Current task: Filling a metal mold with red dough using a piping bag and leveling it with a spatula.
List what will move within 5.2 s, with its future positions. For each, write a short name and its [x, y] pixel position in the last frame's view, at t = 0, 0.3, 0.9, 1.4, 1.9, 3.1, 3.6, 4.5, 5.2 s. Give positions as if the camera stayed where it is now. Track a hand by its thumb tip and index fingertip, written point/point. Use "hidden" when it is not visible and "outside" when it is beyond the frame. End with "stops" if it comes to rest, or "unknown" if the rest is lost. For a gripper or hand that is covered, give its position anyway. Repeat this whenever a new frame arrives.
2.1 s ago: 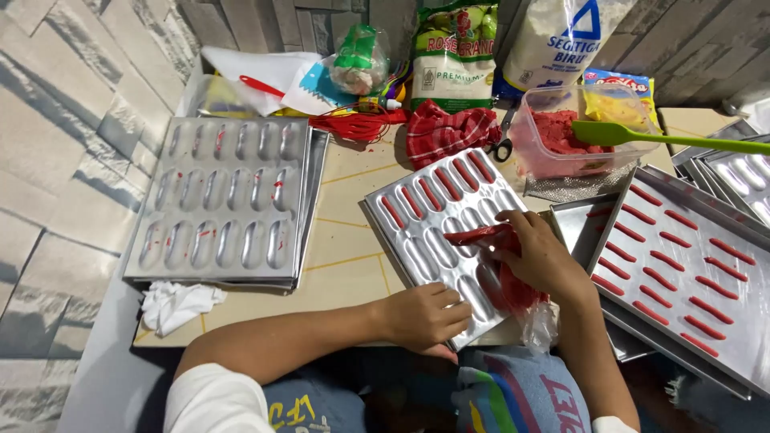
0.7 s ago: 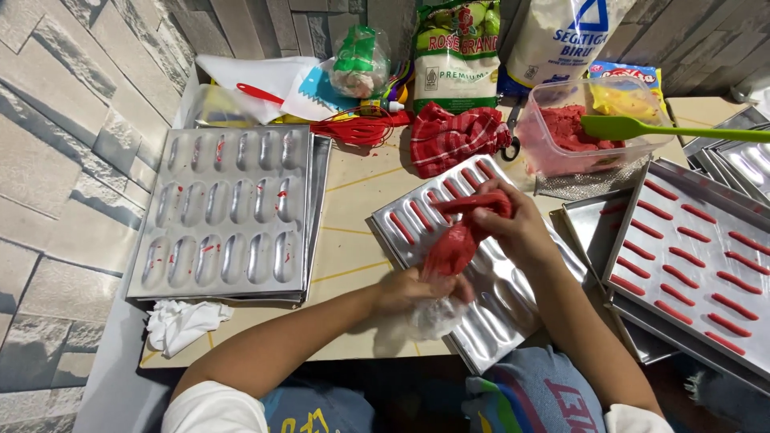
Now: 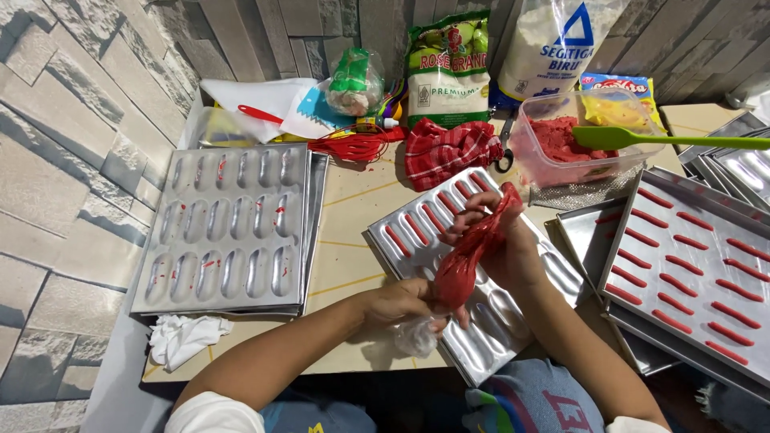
piping bag of red dough: [463, 259] [448, 259] [455, 266] [464, 265] [466, 268] [481, 272] [478, 292] stops
red checkered cloth: [451, 150] [451, 150] [451, 150] [451, 150] [451, 150] [451, 150] [451, 150] [451, 150] [425, 157]
left hand: [439, 314]/[453, 310] [434, 277]/[418, 303] [437, 312]/[415, 311] [439, 317]/[418, 314] [440, 313]/[418, 319] [433, 322]/[421, 326] [421, 343]/[420, 353] [426, 335]/[428, 336] [429, 339]/[432, 349]
right hand: [525, 202]/[471, 200] [444, 282]/[441, 205] [420, 264]/[439, 267] [445, 272]/[448, 246] [444, 255]/[462, 257] [484, 222]/[484, 231] [476, 244]/[457, 215] [488, 260]/[502, 239] [447, 159]/[430, 148]

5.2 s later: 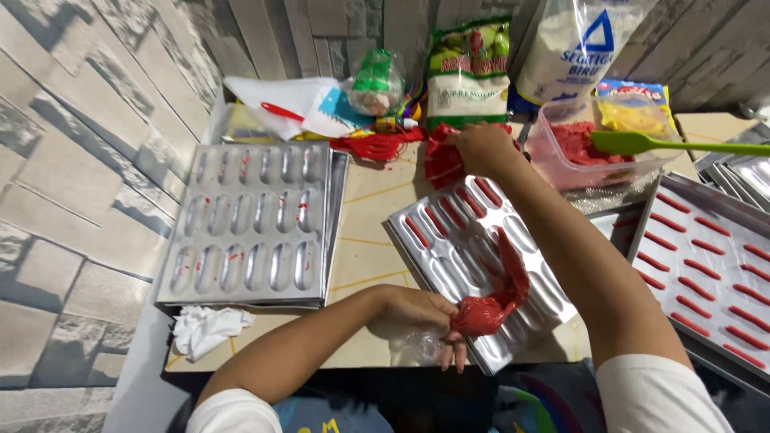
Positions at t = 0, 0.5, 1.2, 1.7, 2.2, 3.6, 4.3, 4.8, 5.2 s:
piping bag of red dough: [505, 296] [510, 299] [504, 287] [506, 281] [484, 247] [471, 279] stops
metal mold tray with oval cavities: [484, 265] [484, 265] [485, 255] [486, 246] [484, 211] [489, 218] stops
red checkered cloth: [450, 154] [406, 75] [409, 103] stops
left hand: [451, 337]/[454, 346] [449, 331]/[450, 337] [441, 323]/[449, 328] [445, 316]/[452, 321] [446, 288]/[444, 296] [450, 321]/[445, 329] stops
right hand: [469, 157]/[453, 145] [441, 89]/[459, 35] [484, 152]/[490, 151] [488, 135]/[500, 152] [493, 137]/[519, 138] [466, 257]/[472, 247] [460, 250]/[468, 257] stops

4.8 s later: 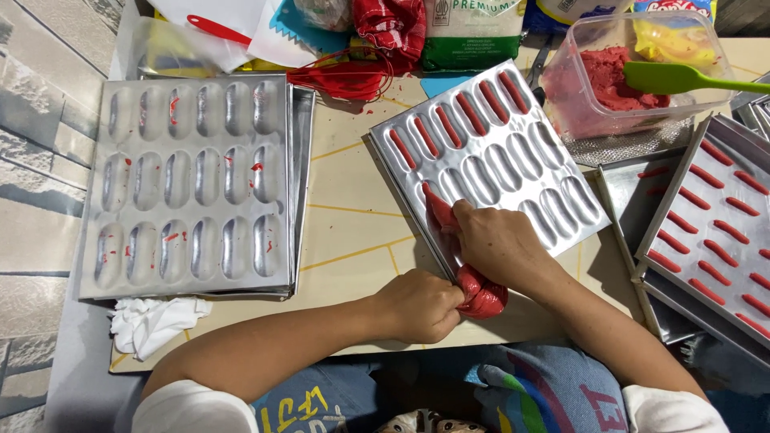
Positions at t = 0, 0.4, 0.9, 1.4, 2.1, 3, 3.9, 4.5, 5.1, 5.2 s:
piping bag of red dough: [469, 259] [468, 258] [472, 265] [476, 271] [483, 279] [491, 251] [493, 258] [496, 265] stops
left hand: [449, 311]/[439, 316] [447, 310]/[439, 316] [447, 311]/[439, 318] [447, 312]/[441, 317] [448, 309]/[447, 313] [450, 294]/[450, 302] [451, 294]/[454, 303] [451, 293]/[455, 302] [452, 295]/[461, 299] [453, 295]/[462, 299]
right hand: [457, 221]/[466, 227] [460, 227]/[467, 230] [467, 238]/[475, 239] [476, 241]/[480, 246] [486, 248]/[486, 252] [498, 210]/[498, 212] [501, 217]/[502, 227] [499, 226]/[507, 239] [510, 229]/[514, 243] [511, 228]/[515, 244]

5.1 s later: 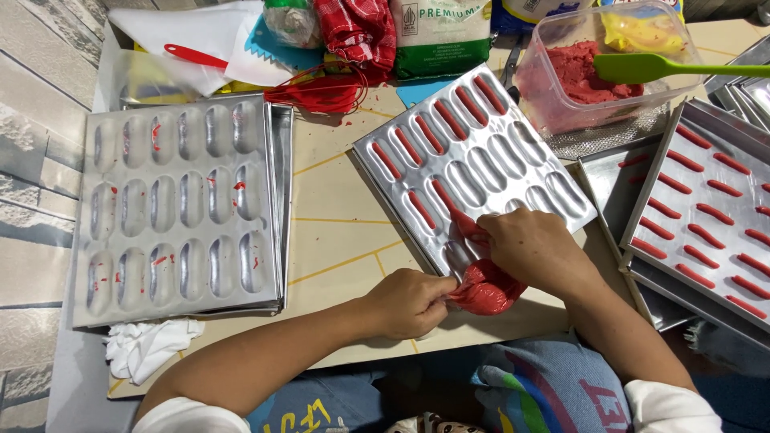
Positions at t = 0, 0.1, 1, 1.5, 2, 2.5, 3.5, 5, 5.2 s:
piping bag of red dough: [484, 267] [483, 267] [496, 272] [504, 247] [495, 225] [500, 218] [474, 222] [492, 232] [493, 231]
metal mold tray with oval cavities: [474, 177] [474, 177] [474, 177] [474, 177] [470, 182] [462, 192] stops
left hand: [438, 298]/[448, 302] [439, 298]/[449, 301] [441, 300]/[454, 296] [441, 302]/[458, 291] [447, 291]/[457, 286] [447, 302]/[466, 295] [453, 285]/[444, 312] [453, 300]/[453, 316] [454, 301]/[456, 314]
right hand: [490, 229]/[496, 242] [491, 228]/[497, 243] [489, 239]/[504, 260] [498, 200]/[508, 207] [512, 163]/[511, 163] [528, 147]/[515, 169] [471, 221]/[460, 182] [497, 214]/[493, 178] [491, 219]/[490, 212]

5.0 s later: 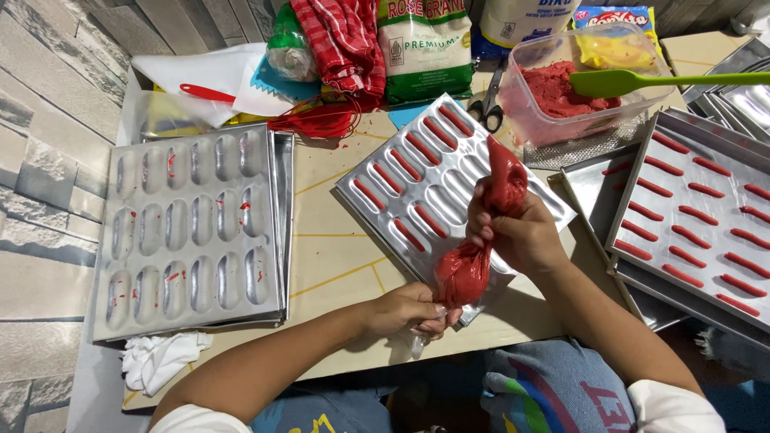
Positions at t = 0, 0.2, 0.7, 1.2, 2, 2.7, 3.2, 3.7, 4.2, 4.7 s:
piping bag of red dough: [481, 241] [482, 239] [484, 243] [493, 252] [487, 269] [476, 262] [475, 262] [475, 264] [480, 271] [485, 276]
left hand: [448, 308]/[449, 323] [449, 309]/[451, 322] [444, 316]/[448, 328] [448, 319]/[447, 332] [455, 318]/[455, 326] [445, 324]/[459, 322] stops
right hand: [483, 223]/[478, 189] [479, 228]/[477, 221] [499, 232]/[471, 166] [489, 224]/[478, 205] [475, 231]/[476, 207] [463, 223]/[472, 224] [462, 219]/[471, 226] [464, 224]/[474, 231] [473, 233]/[480, 237] [479, 236]/[486, 242]

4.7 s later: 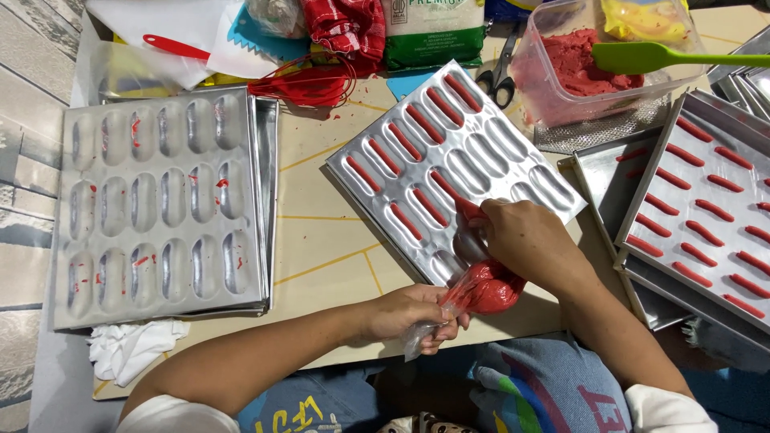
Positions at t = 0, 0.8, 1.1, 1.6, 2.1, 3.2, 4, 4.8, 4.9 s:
piping bag of red dough: [487, 265] [503, 269] [511, 252] [513, 247] [503, 246] [488, 251] [490, 253] [502, 258] [502, 258]
metal mold tray with oval cavities: [455, 183] [455, 183] [455, 183] [444, 197] stops
left hand: [446, 315]/[457, 317] [449, 319]/[465, 329] [463, 308]/[482, 318] [458, 307]/[481, 313] [459, 320]/[474, 322] stops
right hand: [483, 221]/[489, 227] [492, 230]/[505, 239] [511, 198]/[515, 184] [513, 183]/[520, 185] [499, 211]/[491, 175] [475, 199]/[487, 198] [485, 202]/[493, 205] [487, 211]/[502, 221] [496, 213]/[502, 221]

